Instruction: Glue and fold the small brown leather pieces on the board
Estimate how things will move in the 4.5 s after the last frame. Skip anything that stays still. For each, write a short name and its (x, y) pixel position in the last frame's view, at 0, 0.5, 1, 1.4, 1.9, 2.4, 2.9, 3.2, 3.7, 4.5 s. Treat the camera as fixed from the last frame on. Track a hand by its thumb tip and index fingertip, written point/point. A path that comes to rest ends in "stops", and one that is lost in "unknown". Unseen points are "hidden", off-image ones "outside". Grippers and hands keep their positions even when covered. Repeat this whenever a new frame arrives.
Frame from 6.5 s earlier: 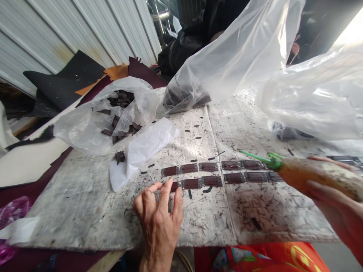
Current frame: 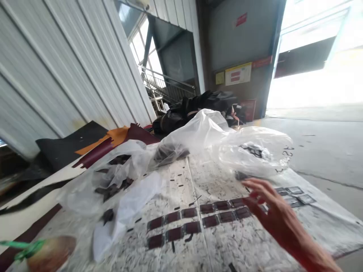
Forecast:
handful of brown leather pieces: hidden hidden outside outside outside outside outside (299, 270) (286, 258) hidden
small brown leather piece: hidden hidden hidden hidden hidden (301, 263) (315, 265) (318, 265) (313, 259) (328, 198)
right hand: (245, 198)/(241, 187) (251, 181)/(252, 190) (258, 268)/(246, 259) (255, 269)/outside (271, 263)/(279, 271) (304, 254)/(308, 269) (316, 249)/(318, 268) (322, 251)/(324, 267) (324, 251)/(319, 255) (332, 190)/(330, 200)

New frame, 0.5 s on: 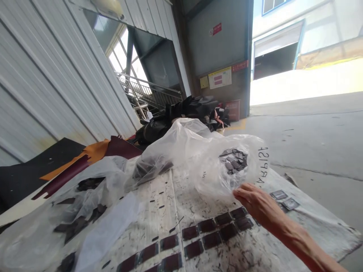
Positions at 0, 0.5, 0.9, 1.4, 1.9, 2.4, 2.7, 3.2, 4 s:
clear plastic bag with black lettering: (230, 165) (239, 161) stops
small brown leather piece: hidden hidden hidden hidden outside outside outside outside (312, 206)
right hand: (235, 194)/(238, 205) outside outside outside outside outside outside outside (314, 198)/(315, 207)

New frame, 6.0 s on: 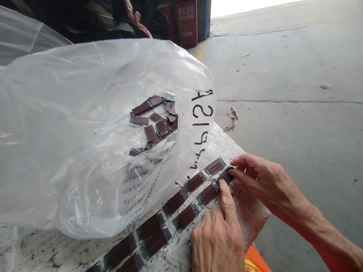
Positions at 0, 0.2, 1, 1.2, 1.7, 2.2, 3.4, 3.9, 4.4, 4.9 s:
handful of brown leather pieces: hidden hidden hidden hidden hidden hidden (228, 268) (214, 255) hidden hidden
small brown leather piece: hidden hidden hidden hidden hidden hidden hidden (232, 249) (218, 210) (208, 198)
right hand: (233, 169)/(232, 170) (235, 167)/(234, 165) (245, 183)/(231, 175) (249, 187)/(234, 177) (244, 193)/(228, 182) (250, 197)/(228, 192) (239, 269)/(243, 266) (236, 251)/(242, 254) (225, 209)/(228, 209) (218, 198)/(219, 199)

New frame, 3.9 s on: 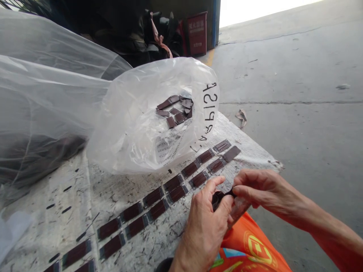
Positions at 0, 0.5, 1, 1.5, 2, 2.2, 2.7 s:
small brown leather piece: (231, 193) (221, 171) (215, 167) stops
left hand: (229, 194)/(225, 179) (209, 192)/(213, 179) (210, 197)/(216, 174) (209, 195)/(215, 169) (211, 196)/(217, 170) (211, 195)/(216, 170) (205, 190)/(210, 169)
right hand: (233, 188)/(238, 195) (226, 167)/(229, 172) (222, 164)/(223, 168) (221, 164)/(222, 169) (222, 164)/(222, 168) (222, 164)/(222, 168) (236, 160)/(232, 155)

